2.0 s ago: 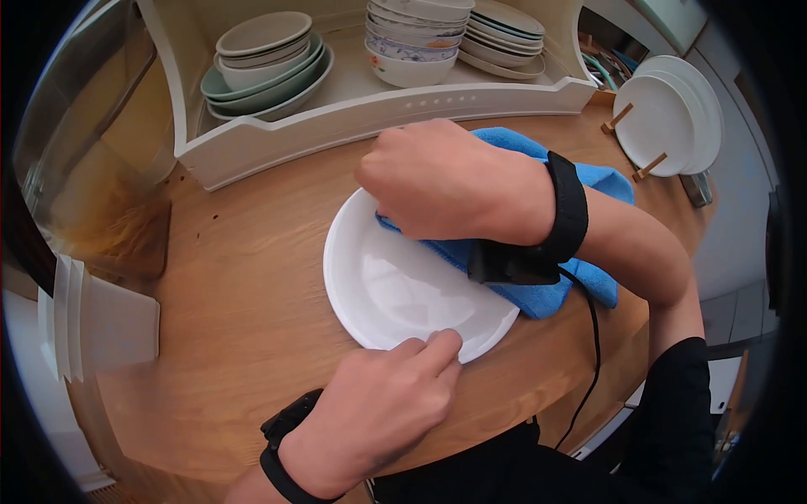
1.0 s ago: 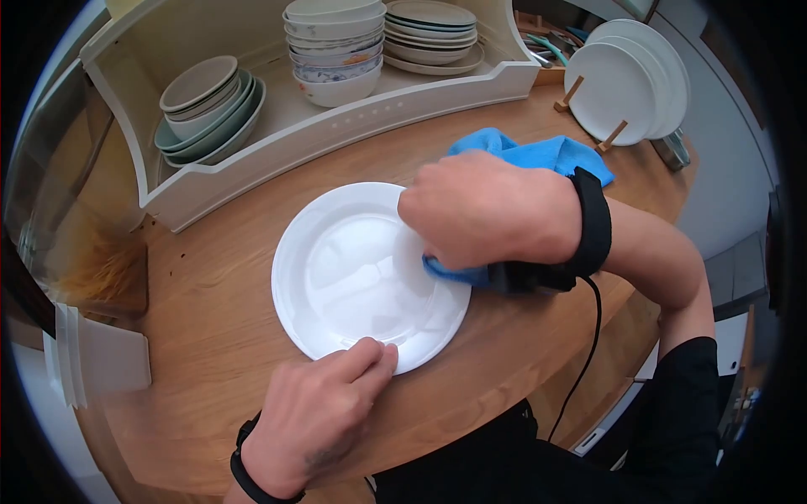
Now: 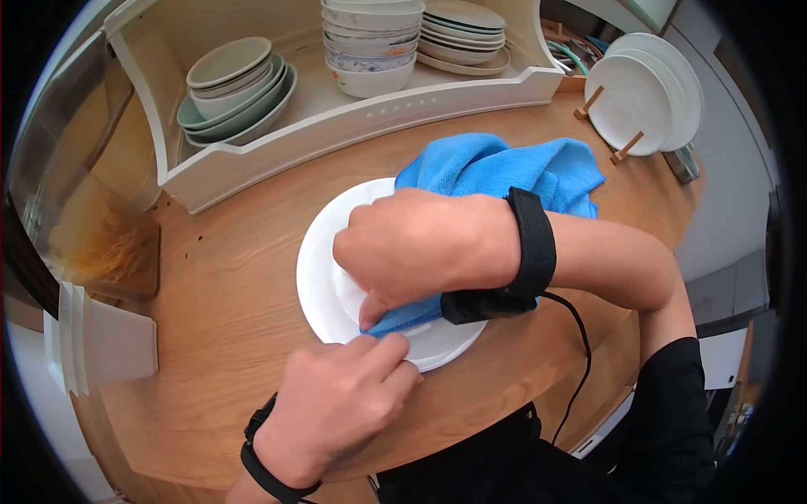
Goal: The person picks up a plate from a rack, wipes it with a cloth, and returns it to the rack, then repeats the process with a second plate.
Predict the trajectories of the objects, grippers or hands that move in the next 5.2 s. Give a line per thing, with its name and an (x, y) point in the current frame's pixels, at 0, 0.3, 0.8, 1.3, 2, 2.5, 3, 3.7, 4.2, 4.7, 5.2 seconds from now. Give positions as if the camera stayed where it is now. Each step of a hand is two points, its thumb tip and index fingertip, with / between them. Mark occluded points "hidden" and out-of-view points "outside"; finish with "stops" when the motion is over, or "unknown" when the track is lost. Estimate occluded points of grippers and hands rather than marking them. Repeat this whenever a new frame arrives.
white round plate: (366, 271) (366, 271) (366, 271) (366, 271) (366, 271) (366, 271) (366, 271) (435, 325) (455, 347) (444, 364) (443, 360)
blue microfiber cloth: (504, 176) (530, 183) (552, 159) (540, 167) (493, 186) (518, 199) (567, 186) (588, 200) (605, 267) (599, 284) (548, 220)
left hand: (404, 378)/(396, 369) (413, 384)/(386, 372) (404, 383)/(381, 368) (357, 327)/(302, 269) (360, 328)/(313, 283) (352, 325)/(316, 273) (358, 336)/(330, 274) (406, 419)/(379, 390) (467, 431)/(446, 448) (506, 424)/(487, 428) (503, 434)/(487, 427)
right hand: (374, 313)/(384, 269) (434, 319)/(436, 279) (470, 257)/(474, 224) (465, 241)/(471, 232) (342, 255)/(361, 227) (416, 334)/(424, 292) (480, 259)/(507, 240) (490, 277)/(512, 248) (522, 352)/(544, 346) (512, 391)/(546, 370) (503, 308)/(528, 295)

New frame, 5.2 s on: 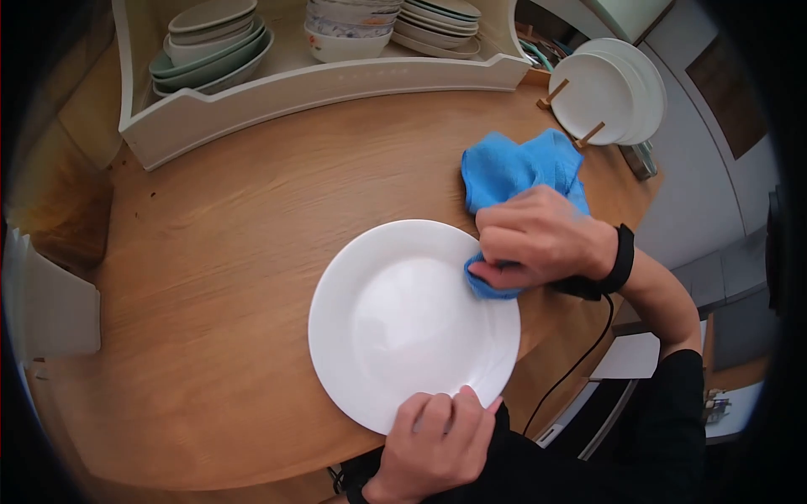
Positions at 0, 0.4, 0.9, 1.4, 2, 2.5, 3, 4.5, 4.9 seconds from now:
white round plate: (414, 328) (432, 332) (419, 329) (396, 322) (402, 318) (398, 311) (395, 308) (369, 318) (372, 322)
blue microfiber cloth: (523, 174) (440, 141) (457, 155) (553, 203) (575, 246) (569, 217) (494, 198) (569, 207) (547, 183)
left hand: (489, 404)/(472, 396) (484, 406)/(469, 395) (479, 402)/(460, 398) (480, 400)/(465, 388) (484, 397)/(480, 377) (436, 423)/(425, 395) (436, 414)/(443, 392) (440, 403)/(449, 386) (433, 404)/(442, 388)
right hand: (479, 265)/(506, 249) (386, 216)/(402, 206) (397, 262)/(402, 249) (529, 317)/(500, 293) (537, 371)/(516, 354) (519, 313)/(490, 282) (422, 306)/(358, 265) (507, 321)/(473, 304) (467, 271)/(422, 256)

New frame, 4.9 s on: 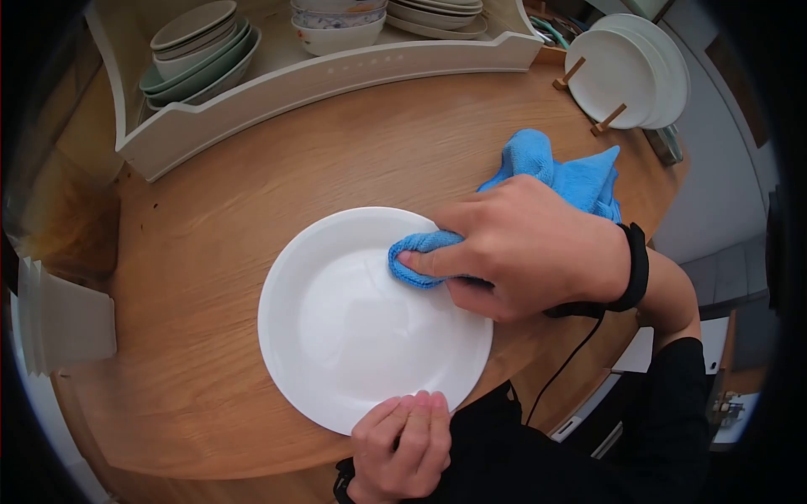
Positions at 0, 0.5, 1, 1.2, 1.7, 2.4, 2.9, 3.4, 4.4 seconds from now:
white round plate: (375, 321) (371, 327) (362, 318) (363, 331) (355, 331) (353, 330) (344, 328) (363, 333) (359, 323)
blue microfiber cloth: (555, 179) (508, 193) (501, 227) (500, 207) (499, 200) (508, 204) (513, 208) (480, 187) (491, 215)
left hand: (427, 411)/(434, 397) (432, 419)/(441, 403) (436, 422)/(442, 413) (432, 417)/(439, 405) (428, 415)/(437, 400) (426, 407)/(444, 398) (425, 406)/(443, 398) (432, 411)/(438, 395) (435, 426)/(439, 418)
right hand: (464, 277)/(414, 261) (380, 318)/(329, 295) (371, 378)/(334, 358) (359, 332)/(325, 316) (374, 335)/(325, 316) (372, 366)/(370, 353) (362, 371)/(373, 353) (350, 300)/(315, 281) (406, 403)/(396, 392)

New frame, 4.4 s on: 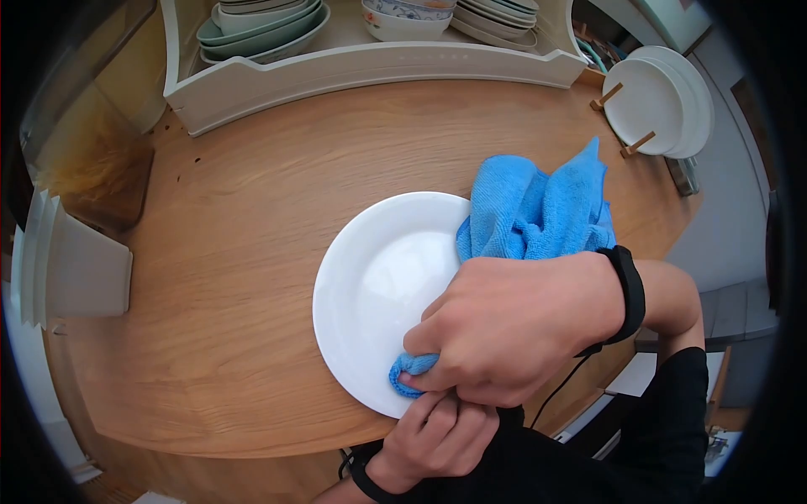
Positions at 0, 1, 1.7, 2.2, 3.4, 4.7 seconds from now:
white round plate: (403, 302) (411, 309) (426, 310) (433, 305) (447, 316) (702, 105)
blue microfiber cloth: (536, 214) (545, 188) (565, 184) (582, 222) (571, 211) (571, 211)
left hand: (469, 410)/(474, 402) (482, 392)/(481, 383) (480, 389)/(487, 379) (476, 387)/(487, 378) (358, 366)/(317, 382) (604, 221)/(592, 200)
right hand: (454, 381)/(441, 371) (434, 285)/(411, 273) (453, 262)/(422, 260) (550, 332)/(514, 326) (533, 330)/(514, 308) (706, 132)/(708, 132)

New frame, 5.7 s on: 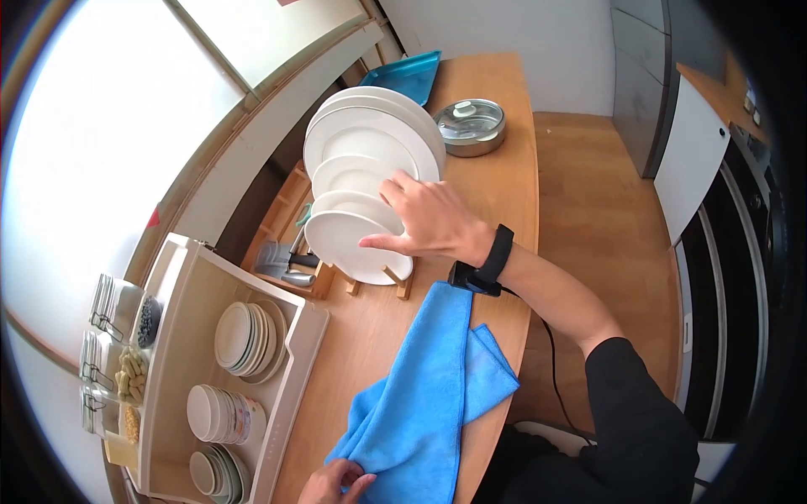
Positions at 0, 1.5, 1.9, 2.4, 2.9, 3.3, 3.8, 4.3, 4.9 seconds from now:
blue microfiber cloth: (422, 397) (422, 397) (422, 397) (422, 397) (415, 386) (416, 378) (372, 409) (383, 414) (385, 417)
white wide-rimmed plate: (363, 136) (273, 147) (290, 443) outside outside outside outside outside outside
left hand: (372, 475)/(358, 472) (313, 498)/(302, 492) (246, 478)/(251, 468) outside outside outside outside outside outside
right hand: (366, 227)/(393, 199) (225, 121)/(252, 108) (245, 405)/(266, 405) (313, 489)/(331, 488) (327, 460)/(327, 445) (328, 442)/(322, 432) (310, 486)/(303, 479) (318, 480)/(316, 477) (321, 481)/(321, 478)

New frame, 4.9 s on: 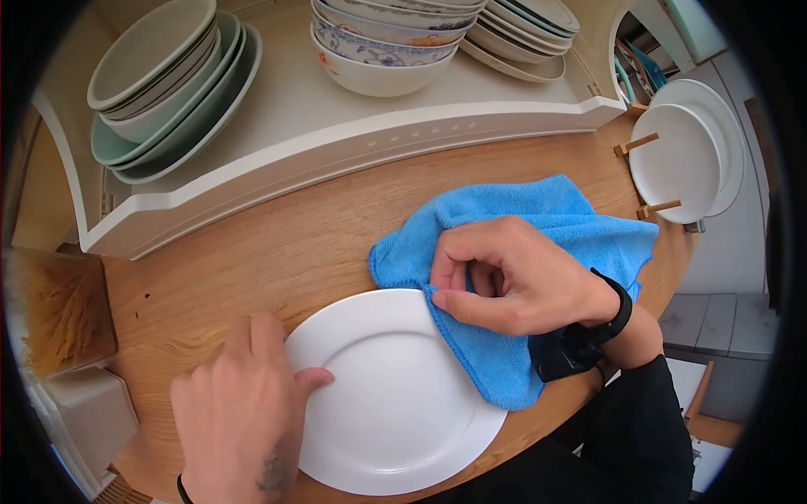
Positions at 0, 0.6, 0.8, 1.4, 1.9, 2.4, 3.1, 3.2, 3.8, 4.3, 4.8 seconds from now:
right hand: (448, 302)/(448, 293) (474, 320)/(479, 317) (471, 320)/(488, 318) (453, 307)/(476, 307) (463, 310)/(477, 311) (459, 309)/(480, 306) (458, 315)/(483, 311) (460, 315)/(484, 311) (465, 317)/(487, 313) (463, 305)/(486, 299) (456, 315)/(485, 308)

